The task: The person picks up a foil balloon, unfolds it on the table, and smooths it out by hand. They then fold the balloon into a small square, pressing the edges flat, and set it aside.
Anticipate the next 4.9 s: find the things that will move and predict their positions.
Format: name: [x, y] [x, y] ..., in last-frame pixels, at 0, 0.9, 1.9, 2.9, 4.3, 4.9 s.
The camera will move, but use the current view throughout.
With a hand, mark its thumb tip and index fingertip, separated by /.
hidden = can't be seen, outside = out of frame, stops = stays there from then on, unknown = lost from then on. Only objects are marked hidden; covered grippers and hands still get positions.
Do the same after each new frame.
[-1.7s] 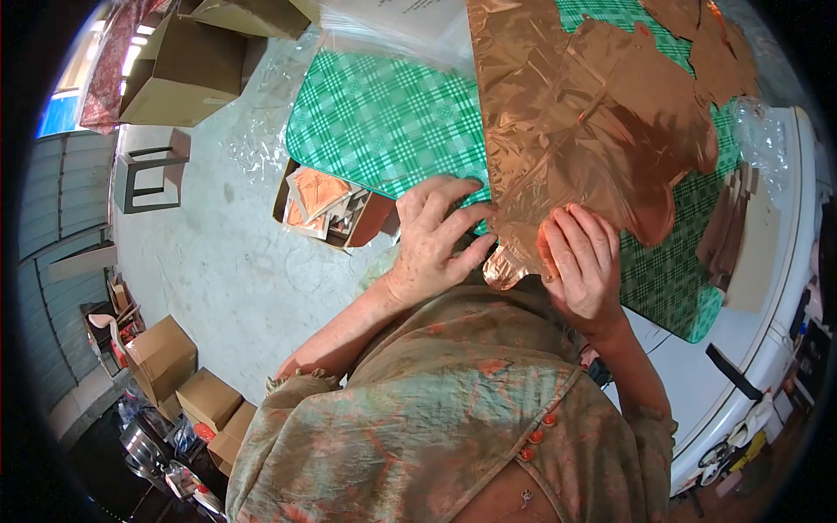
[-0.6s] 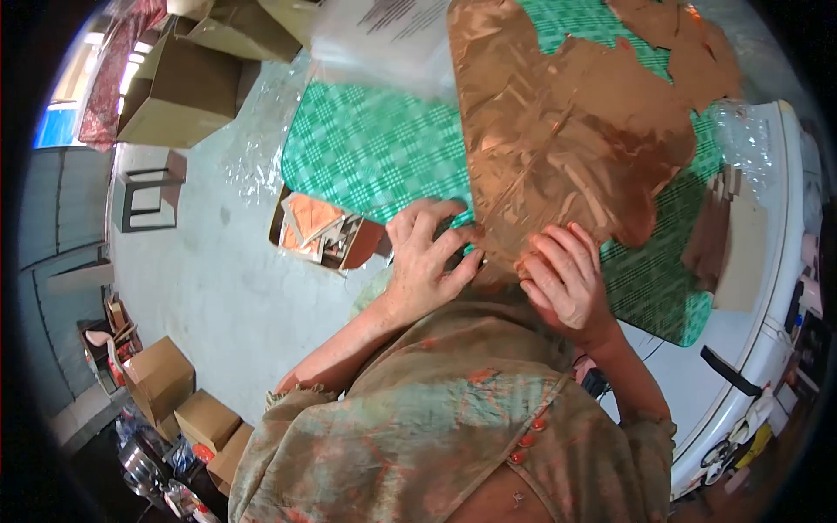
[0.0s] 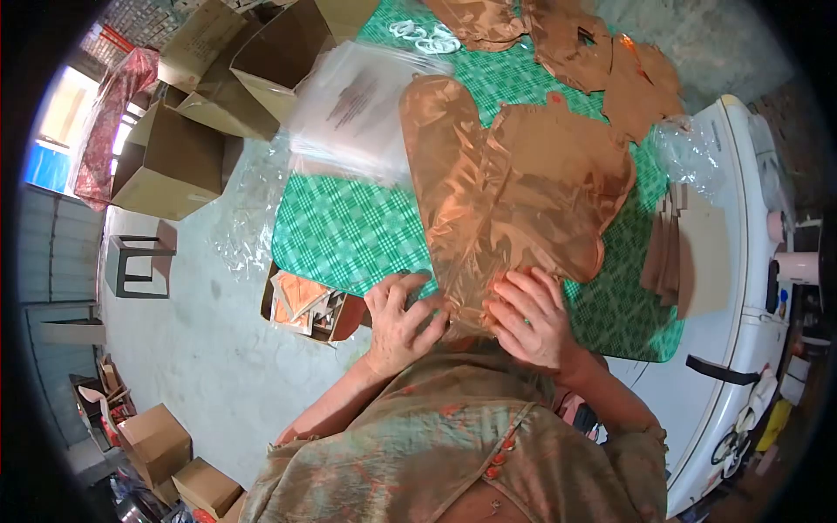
left hand: [441, 315]/[440, 301] [484, 203]/[488, 161] [481, 201]/[489, 155] [478, 201]/[488, 161] [483, 204]/[488, 168] [483, 201]/[488, 160]
right hand: [499, 324]/[497, 300] [525, 215]/[530, 173] [511, 184]/[500, 147] [516, 196]/[521, 155] [510, 211]/[503, 167] [512, 208]/[503, 169]

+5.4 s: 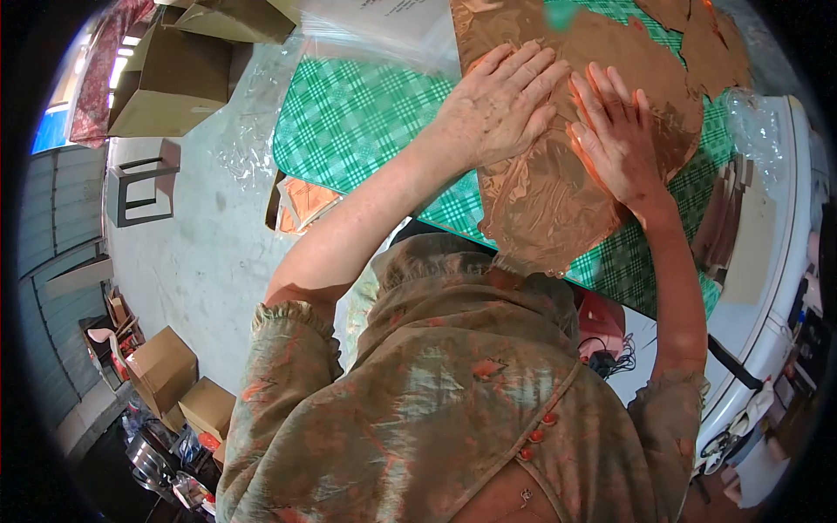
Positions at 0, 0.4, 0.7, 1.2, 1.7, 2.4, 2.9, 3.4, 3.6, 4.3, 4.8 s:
copper foil balloon: [565, 126] [565, 123] [563, 122] [589, 103] [575, 116] [581, 120] [575, 120] [568, 124] [567, 122] [574, 119] [575, 121]
left hand: [550, 109]/[563, 61] [550, 109]/[561, 63] [548, 109]/[562, 68] [549, 112]/[564, 72] [549, 113]/[566, 74] [620, 108]/[635, 56] [626, 111]/[626, 60] [622, 111]/[624, 66] [622, 111]/[627, 68] [622, 111]/[623, 72] [623, 113]/[614, 75]
right hand: [577, 126]/[576, 79] [576, 123]/[577, 77] [577, 151]/[584, 105] [500, 254]/[497, 216] [588, 110]/[595, 63] [610, 97]/[619, 57] [613, 96]/[626, 59] [682, 91]/[696, 88] [684, 77]/[696, 85] [659, 26]/[654, 39] [681, 71]/[682, 66]

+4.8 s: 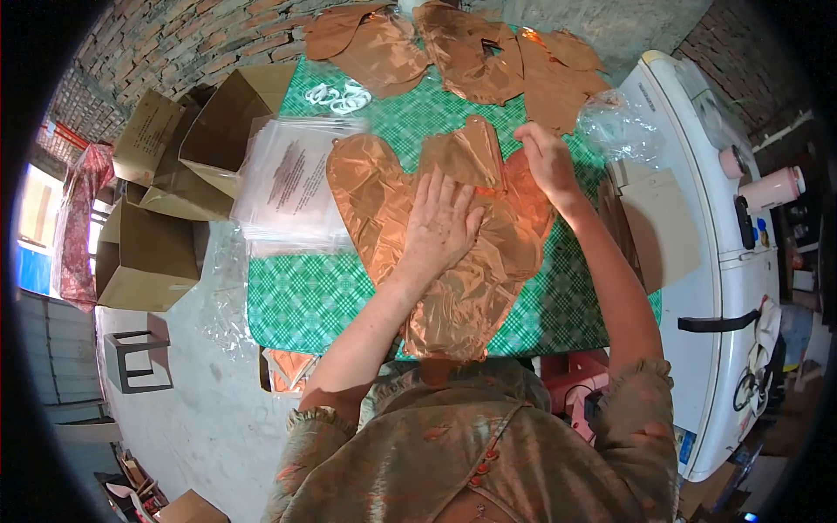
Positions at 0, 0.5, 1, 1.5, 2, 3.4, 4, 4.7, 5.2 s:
left hand: [480, 211]/[465, 183] [481, 210]/[464, 184] [480, 213]/[463, 185] [479, 213]/[463, 183] [479, 211]/[465, 185] [487, 180]/[474, 137] unknown
right hand: [518, 139]/[519, 132] [501, 176]/[497, 145] [489, 184]/[489, 149] [489, 173]/[492, 138] [498, 181]/[495, 147] [492, 191]/[489, 156] [488, 181]/[487, 146] [545, 177]/[562, 171] [545, 154]/[541, 164]

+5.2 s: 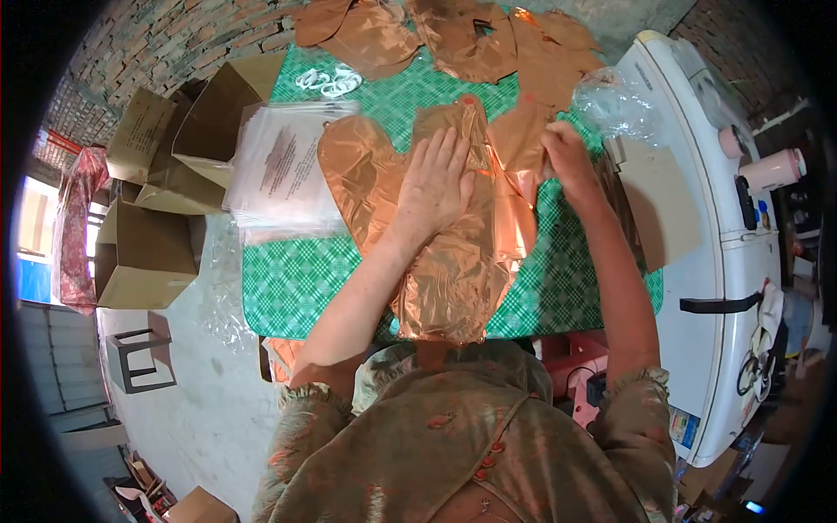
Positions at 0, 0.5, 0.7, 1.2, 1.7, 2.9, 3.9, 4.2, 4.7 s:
left hand: [471, 173]/[463, 138] [465, 185]/[476, 154] [473, 188]/[481, 150] [468, 196]/[474, 149] [467, 189]/[475, 148] [465, 174]/[459, 128] [464, 176]/[460, 129] [463, 174]/[456, 134] [464, 164]/[450, 126]
right hand: [540, 130]/[536, 141] [520, 179]/[519, 161] [502, 208]/[502, 171] [479, 214]/[483, 171] [453, 226]/[448, 165] [488, 192]/[476, 168] [531, 161]/[549, 129] [487, 174]/[484, 144] [470, 166]/[465, 134]

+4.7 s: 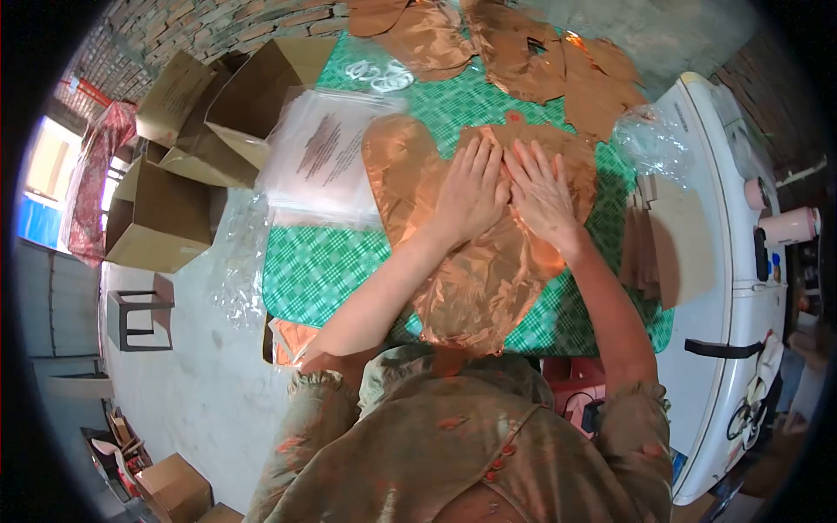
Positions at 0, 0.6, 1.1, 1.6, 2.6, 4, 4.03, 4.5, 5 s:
copper foil balloon: [477, 226] [475, 224] [474, 226] [482, 223] [497, 229] stops
left hand: [506, 179]/[498, 140] [373, 228]/[364, 210] [386, 205]/[377, 190] [389, 188]/[389, 197] [455, 189]/[453, 155] [474, 219]/[470, 170] [474, 219]/[470, 170] [473, 231]/[475, 180] [445, 302]/[462, 257]

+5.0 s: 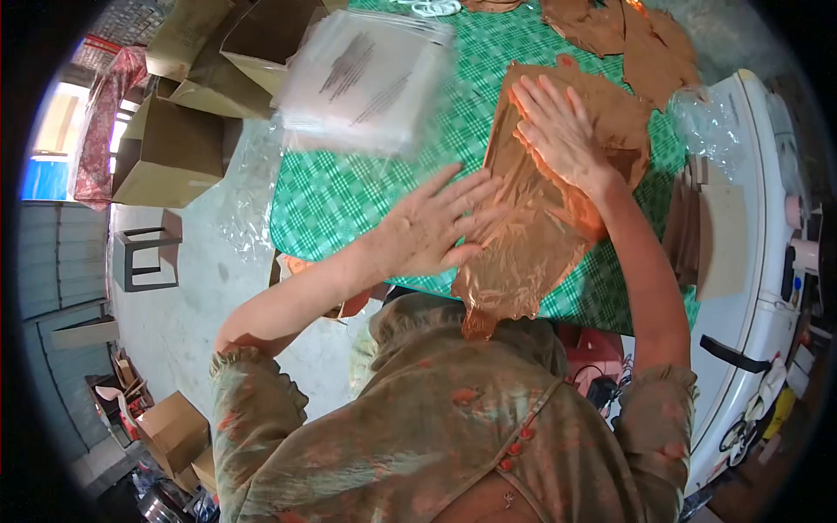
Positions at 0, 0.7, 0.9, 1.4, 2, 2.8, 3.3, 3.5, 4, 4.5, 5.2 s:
copper foil balloon: [547, 183] [545, 182] [545, 182] [551, 183] [550, 183] [544, 185] [530, 184] stops
left hand: [478, 250]/[504, 202] [398, 108]/[389, 69] [382, 82]/[371, 50] [562, 167]/[563, 104] [565, 188]/[568, 135] [563, 186]/[571, 140] [541, 199]/[545, 139] [533, 192]/[542, 140] [554, 191]/[571, 143] [548, 186]/[559, 136] [558, 181]/[574, 137]
right hand: [521, 124]/[518, 85] [522, 126]/[520, 85] [521, 125]/[519, 85] [518, 135]/[518, 88] [589, 107]/[594, 74] [627, 106]/[624, 112] [610, 160]/[620, 136] [588, 202]/[596, 165] [570, 210]/[577, 170] [545, 252]/[557, 204] [533, 281]/[543, 223]

